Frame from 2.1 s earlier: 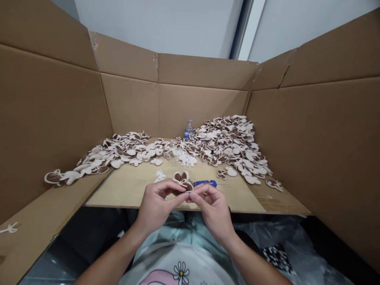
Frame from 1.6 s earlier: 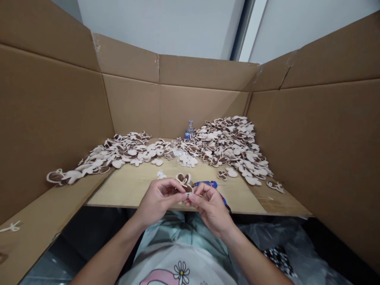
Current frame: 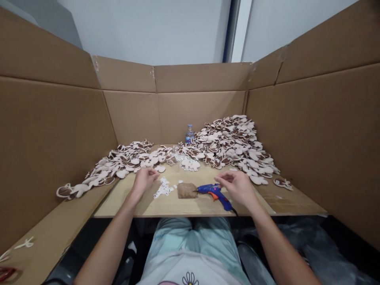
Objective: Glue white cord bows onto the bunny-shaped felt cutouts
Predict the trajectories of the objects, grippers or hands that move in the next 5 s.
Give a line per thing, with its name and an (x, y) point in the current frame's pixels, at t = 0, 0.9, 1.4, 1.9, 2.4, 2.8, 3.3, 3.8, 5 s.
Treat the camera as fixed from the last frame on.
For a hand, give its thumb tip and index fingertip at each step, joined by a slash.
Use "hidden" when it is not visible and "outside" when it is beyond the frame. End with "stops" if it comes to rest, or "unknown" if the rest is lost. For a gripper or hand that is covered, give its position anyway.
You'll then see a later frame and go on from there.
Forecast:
brown felt bunny cutout with white bow: (160, 169) (162, 169) (148, 166) (150, 177) (153, 189) stops
left hand: (160, 175)/(159, 177) (163, 171)/(163, 169) (153, 169)/(152, 170) unknown
right hand: (215, 178)/(215, 182) (222, 179)/(221, 181) (224, 178)/(226, 178) (221, 181)/(222, 182) (202, 205)/(208, 205) (203, 216)/(211, 222) (205, 219)/(212, 230) (208, 223)/(213, 237) (205, 210)/(205, 210)

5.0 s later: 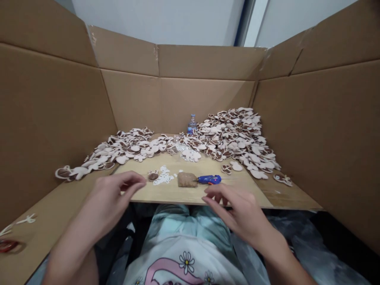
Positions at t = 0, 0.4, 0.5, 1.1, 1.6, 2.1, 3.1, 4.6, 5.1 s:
brown felt bunny cutout with white bow: (153, 175) (153, 175) (153, 175) (153, 175) (153, 175) (154, 171) (174, 167) (172, 166) (163, 161)
blue hot glue gun: (213, 180) (213, 180) (213, 180) (213, 180) (214, 183) (213, 179) (208, 167) (210, 164) (211, 176)
left hand: (146, 182)/(146, 188) (93, 197)/(99, 195) (99, 195)/(99, 197) (152, 189)/(152, 183) (149, 162)/(148, 168) (156, 172)/(156, 173) (175, 173)/(174, 168) (173, 172)/(170, 168) (162, 163)/(161, 160)
right hand: (206, 199)/(207, 199) (210, 195)/(208, 192) (213, 192)/(207, 192) (212, 189)/(212, 193) (217, 191)/(220, 192) unknown

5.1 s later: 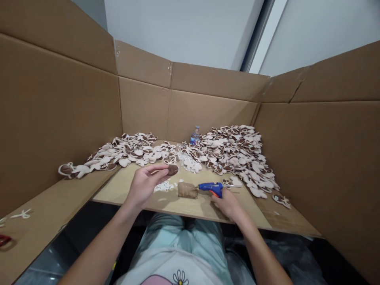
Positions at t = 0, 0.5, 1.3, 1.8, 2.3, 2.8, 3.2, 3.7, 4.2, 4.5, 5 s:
brown felt bunny cutout with white bow: (172, 168) (164, 165) (159, 165) (159, 164) (159, 164) (158, 164) (159, 165) (154, 165) (179, 175) (192, 181) (196, 185)
small white felt piece: hidden hidden hidden hidden hidden hidden (169, 181) (178, 181) (198, 194) (202, 200) (201, 200)
left hand: (170, 170)/(169, 167) (163, 167)/(162, 163) (161, 166)/(160, 163) (161, 167)/(159, 163) (161, 169)/(159, 163) (161, 169)/(157, 162) (162, 169)/(159, 163) (158, 168)/(155, 163) (182, 183)/(184, 173) (196, 199)/(197, 185) (196, 200)/(200, 191)
right hand: (214, 196)/(215, 198) (211, 193)/(216, 192) (171, 183)/(171, 180) (174, 181)/(175, 179) (172, 183)/(174, 181) (175, 185)/(175, 182) (169, 184)/(169, 181) (176, 180)/(177, 176) (200, 198)/(210, 196) (208, 204)/(214, 204) (210, 205)/(209, 211)

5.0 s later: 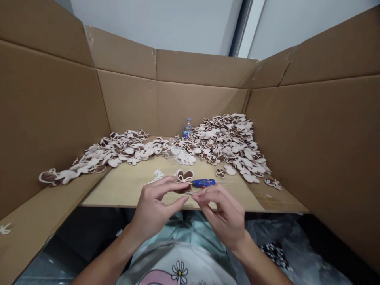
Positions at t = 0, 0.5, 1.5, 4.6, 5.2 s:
brown felt bunny cutout with white bow: (185, 180) (187, 184) (186, 191) hidden hidden
blue hot glue gun: (208, 183) (208, 183) (208, 183) (208, 176) (207, 168)
left hand: (186, 196)/(190, 185) (187, 196)/(192, 190) (194, 207)/(187, 200) unknown
right hand: (201, 199)/(199, 205) (200, 201)/(199, 204) (195, 196)/(189, 192) (211, 184)/(210, 184) (210, 178)/(209, 174)

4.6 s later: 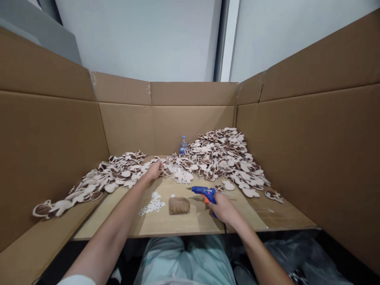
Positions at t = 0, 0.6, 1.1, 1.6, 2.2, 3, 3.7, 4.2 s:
blue hot glue gun: (207, 194) (203, 186) (202, 185) (198, 190) (199, 190) (201, 190) (207, 190) (205, 205)
right hand: (210, 203)/(209, 203) (207, 197)/(206, 193) (202, 198)/(205, 188) (196, 204)/(198, 199) (198, 204)/(201, 202) (202, 204)/(203, 200) (207, 199)/(210, 200) (205, 208)/(213, 213)

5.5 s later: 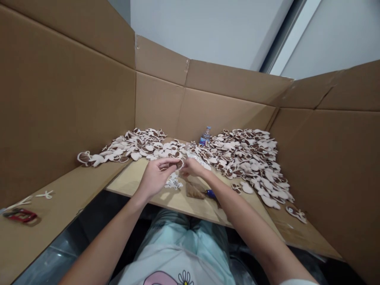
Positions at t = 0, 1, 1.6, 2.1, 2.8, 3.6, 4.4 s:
brown felt bunny cutout with white bow: (179, 163) (203, 179) (211, 182) (212, 185) (214, 189) (215, 192) (209, 209)
small white felt piece: hidden (227, 194) (225, 199) (223, 199) (226, 202) hidden hidden
left hand: (179, 166)/(181, 161) (203, 187)/(210, 182) (213, 201)/(217, 186) (212, 201)/(218, 191) (213, 203)/(221, 200) (215, 201)/(222, 203) (212, 225)/(210, 220)
right hand: (177, 165)/(178, 163) (225, 195)/(226, 196) (222, 203)/(224, 203) (219, 204)/(222, 205) (223, 204)/(231, 213) (217, 207)/(223, 194) (215, 213)/(211, 210)

